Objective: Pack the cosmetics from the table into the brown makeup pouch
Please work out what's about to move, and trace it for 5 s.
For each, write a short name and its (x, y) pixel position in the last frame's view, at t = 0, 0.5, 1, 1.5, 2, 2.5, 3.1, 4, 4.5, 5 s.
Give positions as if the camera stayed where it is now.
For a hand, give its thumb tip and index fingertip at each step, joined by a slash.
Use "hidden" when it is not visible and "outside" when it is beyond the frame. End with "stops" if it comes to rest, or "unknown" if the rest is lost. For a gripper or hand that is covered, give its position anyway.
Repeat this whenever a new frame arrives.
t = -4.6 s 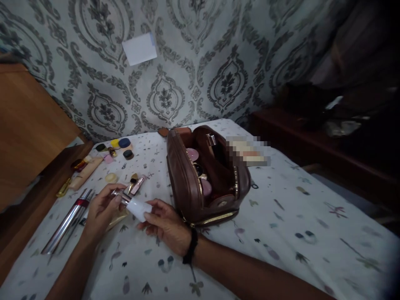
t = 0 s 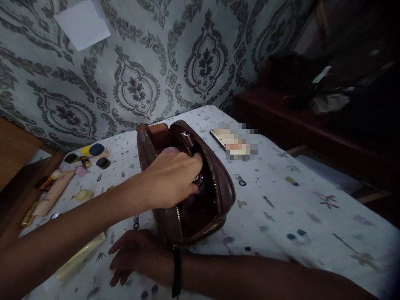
gold lollipop-shaped lipstick: (110, 196) (110, 196) (110, 196) (110, 196) (110, 196) (110, 196) (110, 196) (100, 192) (105, 213) (104, 216)
left hand: (193, 183)/(193, 170) (190, 182)/(189, 179) (193, 192)/(185, 181) (151, 175)/(161, 172) (63, 218)/(70, 211) (27, 234)/(37, 228) (81, 205)/(90, 203) (93, 192)/(100, 185) (74, 227)/(95, 205) (78, 227)/(92, 212)
right hand: (108, 268)/(112, 254) (106, 275)/(110, 256) (103, 277)/(109, 257) (99, 284)/(109, 258) (98, 277)/(109, 256) (73, 288)/(94, 270) (76, 296)/(95, 280) (93, 264)/(103, 249) (101, 251)/(109, 245) (101, 249)/(111, 248)

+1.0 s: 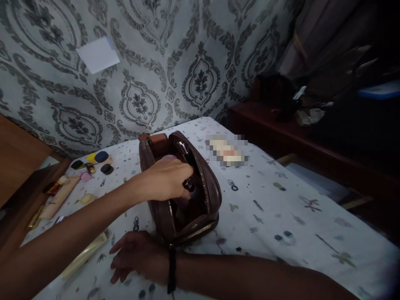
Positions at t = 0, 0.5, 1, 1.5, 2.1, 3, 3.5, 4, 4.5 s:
gold lollipop-shaped lipstick: (112, 200) (112, 200) (112, 200) (112, 200) (112, 200) (104, 195) (108, 213) stops
left hand: (187, 194)/(180, 184) (150, 175)/(158, 174) (71, 216)/(77, 211) (37, 232)/(45, 228) (86, 206)/(94, 205) (98, 194)/(104, 189) (83, 222)/(101, 204) (86, 222)/(98, 211) (89, 218)/(104, 206)
right hand: (107, 265)/(111, 254) (103, 272)/(110, 255) (101, 268)/(111, 254) (78, 279)/(96, 267) (81, 287)/(96, 276) (97, 257)/(106, 246) (104, 245)/(111, 243) (105, 243)/(113, 245) (103, 249)/(116, 243)

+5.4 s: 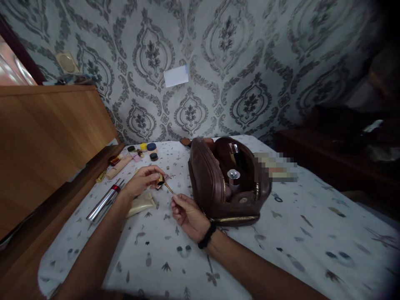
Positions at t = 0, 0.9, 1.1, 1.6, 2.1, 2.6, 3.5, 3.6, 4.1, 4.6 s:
gold lollipop-shaped lipstick: (163, 182) (198, 154) (229, 154) (246, 164) (241, 167) (240, 168) (238, 166) stops
left hand: (161, 174)/(164, 175) (195, 150)/(194, 144) (233, 152)/(234, 149) (249, 163)/(249, 161) (243, 164)/(245, 161) (240, 164)/(245, 161) (240, 167)/(246, 164) (240, 168)/(247, 166) (245, 154)/(248, 155) (179, 166)/(183, 168)

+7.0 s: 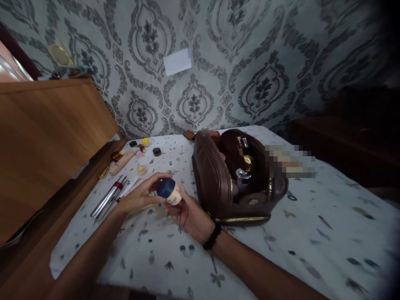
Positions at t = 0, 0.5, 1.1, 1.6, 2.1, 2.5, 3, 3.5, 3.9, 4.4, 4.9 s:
peach jar with blue lid: (169, 191) (164, 194) (165, 193) (168, 193) (175, 185) (181, 176) (239, 127) (230, 140) hidden hidden hidden
left hand: (165, 199)/(170, 176) (163, 203)/(165, 182) (161, 202)/(164, 181) (161, 200)/(163, 180) (168, 189)/(170, 170) (174, 181)/(175, 160) (228, 134)/(226, 114) (225, 149)/(221, 141) (224, 151)/(220, 143) (227, 154)/(221, 141) (223, 153)/(220, 142)
right hand: (180, 185)/(169, 192) (168, 202)/(172, 185) (167, 204)/(172, 186) (170, 203)/(174, 188) (178, 196)/(175, 187) (180, 199)/(173, 194) (174, 202)/(169, 202) (174, 203)/(169, 204) stops

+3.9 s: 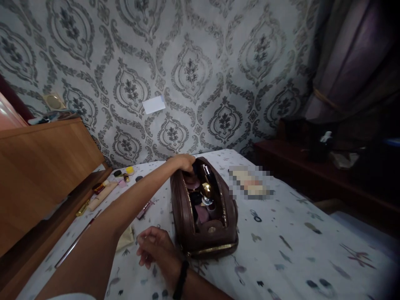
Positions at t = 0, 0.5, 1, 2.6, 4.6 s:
left hand: (194, 177)/(192, 169) (197, 180)/(192, 167) (193, 179)/(192, 169) (122, 208)/(125, 200) (112, 181)/(111, 177)

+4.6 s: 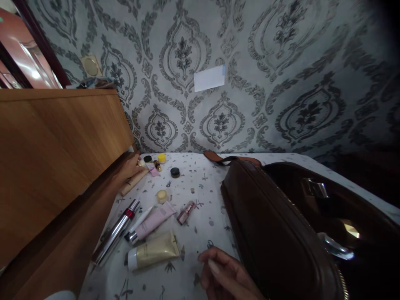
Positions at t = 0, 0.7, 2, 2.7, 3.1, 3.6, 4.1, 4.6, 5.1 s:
red jar with gold lid: hidden (128, 172) (168, 215) (208, 257) (207, 261) (202, 260) (206, 264) (202, 261) (211, 267)
small beige makeup sponge: (141, 164) (147, 177) stops
left hand: (143, 168)/(142, 162) (130, 171)/(132, 169) (166, 225)/(169, 199) (200, 270)/(204, 232) (200, 276)/(202, 237) (200, 274)/(197, 237) (202, 276)/(199, 238) (200, 276)/(198, 233) (201, 274)/(205, 239)

